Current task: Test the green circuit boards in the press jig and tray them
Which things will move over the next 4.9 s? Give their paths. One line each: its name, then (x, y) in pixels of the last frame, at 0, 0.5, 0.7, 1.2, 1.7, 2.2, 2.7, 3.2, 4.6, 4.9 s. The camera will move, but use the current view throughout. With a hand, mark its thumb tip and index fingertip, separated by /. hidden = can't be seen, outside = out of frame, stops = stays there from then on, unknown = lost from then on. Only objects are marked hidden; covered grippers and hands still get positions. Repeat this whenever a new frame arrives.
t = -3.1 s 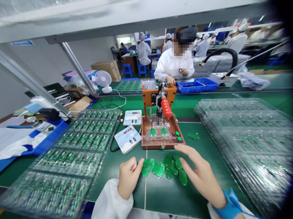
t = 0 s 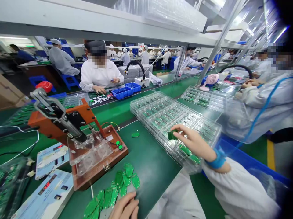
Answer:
press jig lever with red handle: (44, 87) (44, 87) (44, 87) (44, 87) (44, 87) (44, 87) (44, 87) (44, 87) (44, 87) (19, 81)
green oval circuit board: (93, 214) (93, 214) (93, 214) (93, 214) (93, 214) outside outside outside (86, 164) (86, 164)
green oval circuit board: (136, 181) (136, 181) (136, 181) (136, 181) (136, 181) (137, 188) (135, 190) hidden (99, 156) (99, 156)
green oval circuit board: (176, 133) (176, 139) (175, 141) (175, 141) (175, 141) (175, 141) (175, 141) (175, 141) hidden hidden
right hand: (173, 135)/(169, 134) (174, 135)/(169, 132) (168, 131)/(166, 127) (150, 171)/(144, 167) (139, 189)/(135, 184) (139, 196)/(135, 188) (138, 196)/(133, 191) (105, 156)/(102, 152) (48, 72)/(56, 82) outside

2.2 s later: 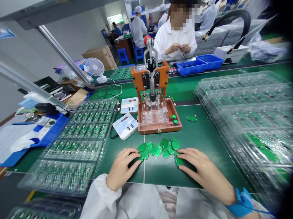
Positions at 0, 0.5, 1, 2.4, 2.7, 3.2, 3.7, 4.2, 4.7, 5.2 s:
press jig lever with red handle: (147, 40) (147, 40) (147, 40) (147, 40) (144, 16) (154, 86) stops
green oval circuit board: (142, 156) (143, 157) (140, 158) (148, 118) stops
green oval circuit board: (178, 159) (178, 160) hidden (159, 117) (159, 117) (159, 117) (159, 117) (159, 117) hidden hidden
left hand: (139, 160)/(141, 157) (141, 162)/(142, 156) (138, 163)/(140, 158) (151, 126)/(151, 124) (171, 150)/(170, 145) (171, 148)/(170, 144) (167, 142)/(165, 143) (131, 124)/(131, 108) (133, 128)/(132, 110) (129, 129)/(128, 110)
right hand: (180, 166)/(177, 158) (181, 166)/(177, 159) (161, 119)/(160, 115) (150, 21)/(148, 37) outside (153, 93)/(140, 82) (157, 100)/(145, 89) (158, 100)/(147, 88) (159, 100)/(147, 85) (158, 100)/(147, 85)

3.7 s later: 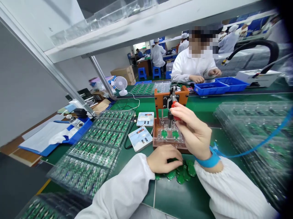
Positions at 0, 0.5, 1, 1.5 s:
left hand: (184, 164)/(181, 165) (146, 137)/(147, 121) (147, 141)/(148, 123) (143, 142)/(144, 122)

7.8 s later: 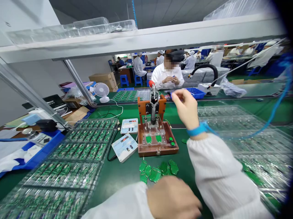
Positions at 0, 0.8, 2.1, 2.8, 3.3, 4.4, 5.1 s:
green oval circuit board: (149, 139) (152, 150) (226, 143) (220, 140) stops
green oval circuit board: (159, 139) (162, 153) hidden (226, 146) stops
green oval circuit board: (143, 166) (143, 166) (143, 166) (143, 166) (144, 166) (149, 139) (149, 140)
green oval circuit board: (174, 168) (174, 168) (174, 168) (174, 168) (174, 167) (160, 138) (160, 138)
left hand: outside/(196, 216) (150, 150)/(147, 142) (165, 181)/(170, 182) (168, 183)/(173, 185) (138, 167)/(146, 166) (148, 142)/(150, 138) (150, 143)/(150, 140)
right hand: (171, 94)/(170, 95) (163, 149)/(160, 148) (222, 137)/(220, 132) (201, 193)/(196, 191) (175, 172)/(173, 166) (158, 140)/(157, 135) (159, 141)/(157, 138)

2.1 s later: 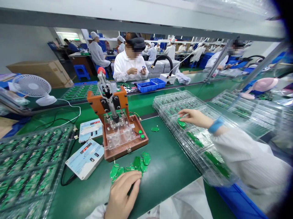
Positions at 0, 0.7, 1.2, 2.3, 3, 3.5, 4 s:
press jig lever with red handle: (101, 71) (101, 71) (101, 71) (101, 71) (101, 71) (101, 71) (86, 70)
green oval circuit board: (114, 171) (114, 171) (115, 173) (116, 141) stops
green oval circuit board: (146, 158) (146, 158) (147, 160) (128, 136) stops
left hand: (137, 181)/(142, 179) (140, 181)/(145, 180) (107, 179)/(117, 172) (116, 144)/(117, 140) (117, 145)/(118, 141) (139, 163)/(139, 159) (139, 163)/(139, 161)
right hand: (179, 120)/(177, 116) (168, 180)/(164, 178) (147, 165)/(146, 159) (127, 139)/(125, 134) (127, 141)/(125, 137) (106, 72)/(105, 66) (86, 62)/(75, 36)

